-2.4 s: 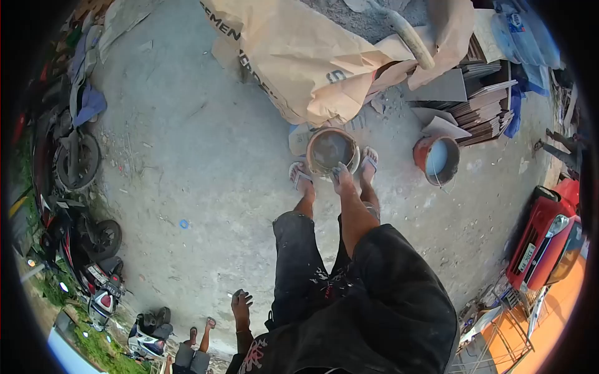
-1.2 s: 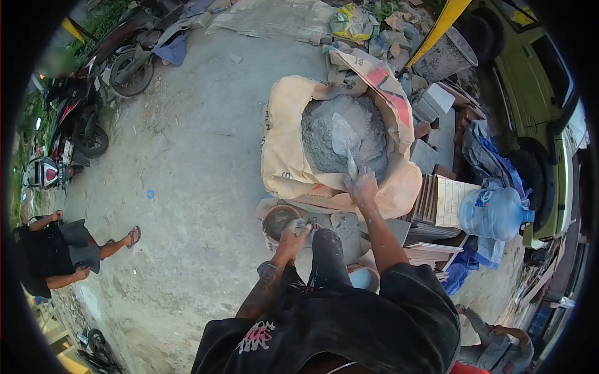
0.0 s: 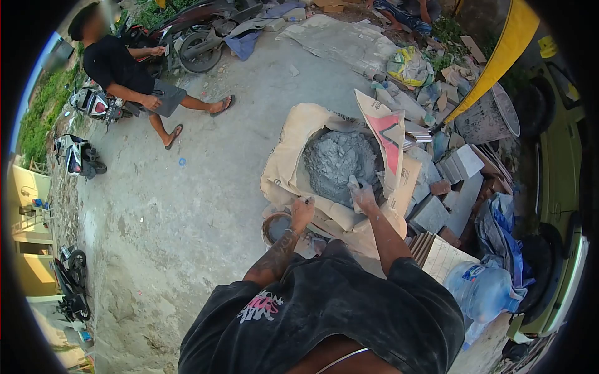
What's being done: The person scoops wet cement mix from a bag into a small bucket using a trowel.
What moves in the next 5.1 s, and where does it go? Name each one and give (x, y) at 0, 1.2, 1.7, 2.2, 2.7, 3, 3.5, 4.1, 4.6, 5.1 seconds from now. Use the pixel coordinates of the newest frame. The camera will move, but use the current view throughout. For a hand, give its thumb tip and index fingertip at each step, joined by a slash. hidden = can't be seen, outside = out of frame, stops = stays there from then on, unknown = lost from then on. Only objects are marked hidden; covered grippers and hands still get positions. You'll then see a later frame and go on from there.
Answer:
metal trowel with wooden handle: (352, 178) (280, 204) (272, 232) (280, 235) (272, 239) (275, 246) (320, 191) (380, 174) (363, 181) (344, 189)
left hand: (313, 198)/(308, 203) (280, 295)/(282, 299) (278, 335)/(281, 336) (304, 354)/(307, 357) (300, 349)/(303, 352) (286, 332)/(289, 334) (255, 255)/(258, 254) (318, 206)/(308, 213) (312, 197)/(309, 203) (311, 199)/(306, 202)
right hand: (349, 186)/(352, 183) (312, 222)/(314, 211) (289, 246)/(289, 239) (289, 247)/(291, 240) (278, 242)/(284, 244) (287, 254)/(289, 250) (336, 227)/(341, 214) (376, 180)/(382, 174) (363, 181)/(367, 182) (342, 191)/(341, 191)

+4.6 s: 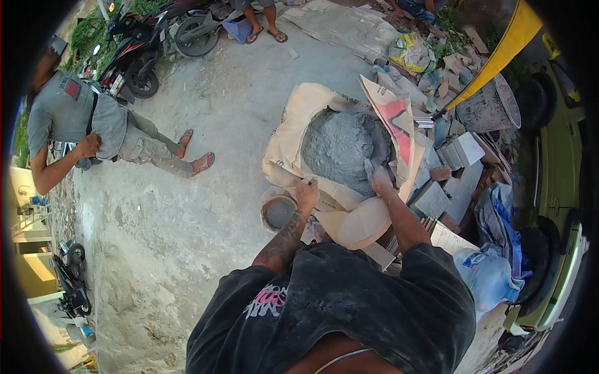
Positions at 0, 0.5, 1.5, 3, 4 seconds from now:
metal trowel with wooden handle: (369, 164) (349, 171) (321, 159) (281, 215) (275, 224)
left hand: (316, 178)/(312, 185) (315, 181)/(310, 184) (259, 270)/(261, 272) (322, 352)/(326, 357) (308, 343)/(313, 348)
right hand: (367, 163)/(371, 165) (346, 173)/(345, 173) (340, 181)/(341, 178) (291, 217)/(293, 213) (282, 224)/(286, 229)

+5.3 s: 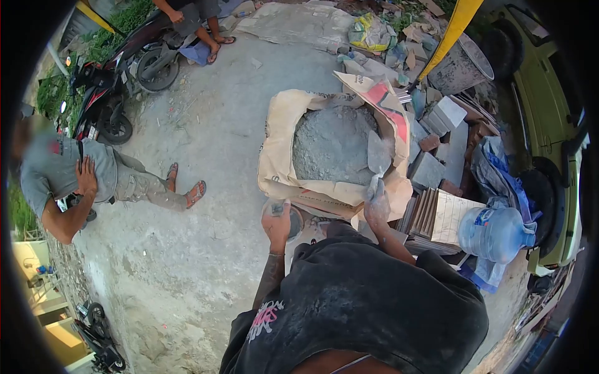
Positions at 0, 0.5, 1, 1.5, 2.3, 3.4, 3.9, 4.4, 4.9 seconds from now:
metal trowel with wooden handle: (377, 161) (370, 170) (339, 172) (315, 172) (340, 154) (284, 227) (288, 225) (283, 229) (290, 240)
left hand: (287, 203)/(280, 205) (300, 179)/(287, 180) (302, 177)/(295, 178) (301, 180)/(294, 181) (289, 194)/(284, 199) (313, 337)/(317, 338) (324, 339)/(327, 341) (317, 337)/(321, 339) (311, 328)/(315, 330)
right hand: (370, 192)/(380, 179) (362, 181)/(362, 181) (338, 174)/(342, 176) (317, 172)/(316, 171) (357, 172)/(352, 173) (297, 237)/(297, 234) (293, 232)/(296, 227) (288, 231)/(294, 232) (298, 243)/(302, 241)

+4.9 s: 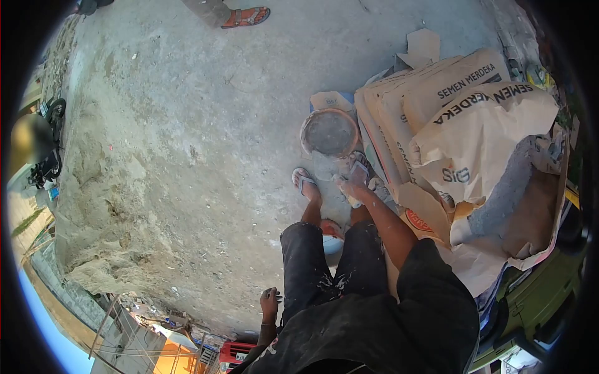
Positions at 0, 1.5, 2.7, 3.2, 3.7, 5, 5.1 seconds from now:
metal trowel with wooden handle: (328, 169) (480, 170) (511, 237) (422, 236) (333, 146) (322, 158) (330, 168)
left hand: (273, 288)/(275, 289) (512, 183)/(514, 172) (492, 184)/(482, 166) (271, 243)/(265, 240) unknown
right hand: (336, 183)/(339, 182) (479, 177)/(477, 170) (497, 273)/(495, 257) (425, 291)/(424, 268) (339, 171)/(343, 162) (330, 164)/(330, 170) (336, 179)/(340, 180)

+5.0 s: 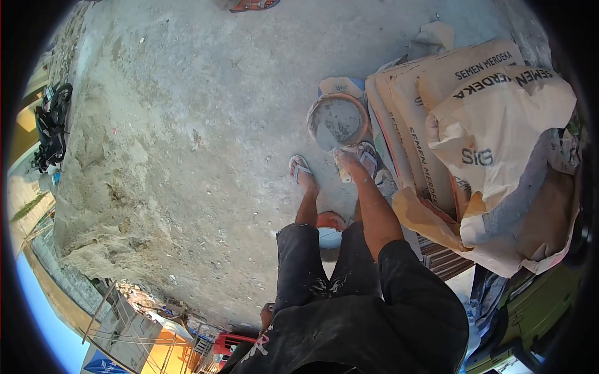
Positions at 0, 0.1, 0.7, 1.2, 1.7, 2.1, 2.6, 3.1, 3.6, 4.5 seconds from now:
metal trowel with wooden handle: (328, 143) (336, 153) (529, 240) (528, 184) (496, 170) (510, 203) (522, 176) (542, 216) (542, 232) (344, 124)
right hand: (337, 149)/(337, 157) (343, 164)/(347, 166) (504, 280)/(507, 262) (519, 189)/(513, 187) (500, 177)/(494, 163) (515, 221)/(503, 197) (510, 217)/(504, 200) (527, 256)/(524, 237) (524, 286)/(525, 258) (346, 153)/(353, 144)

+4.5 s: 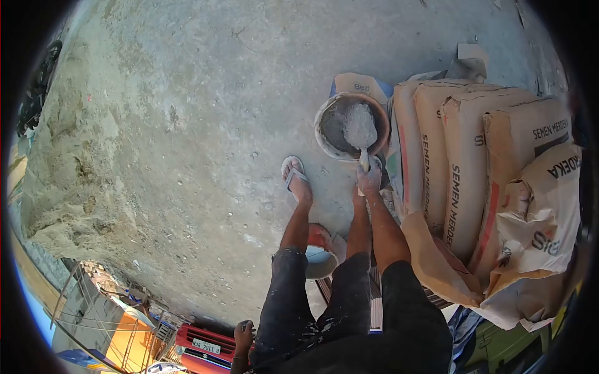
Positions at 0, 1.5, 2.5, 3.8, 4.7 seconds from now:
metal trowel with wooden handle: (360, 133) (414, 265) (547, 261) (550, 276) hidden
left hand: (250, 322)/(250, 323) (282, 271)/(280, 263) (545, 287)/(531, 284) (528, 307)/(504, 296) (270, 260)/(272, 259)
right hand: (357, 170)/(366, 159) (413, 304)/(417, 278) (525, 288)/(528, 275) (535, 306)/(531, 290) unknown

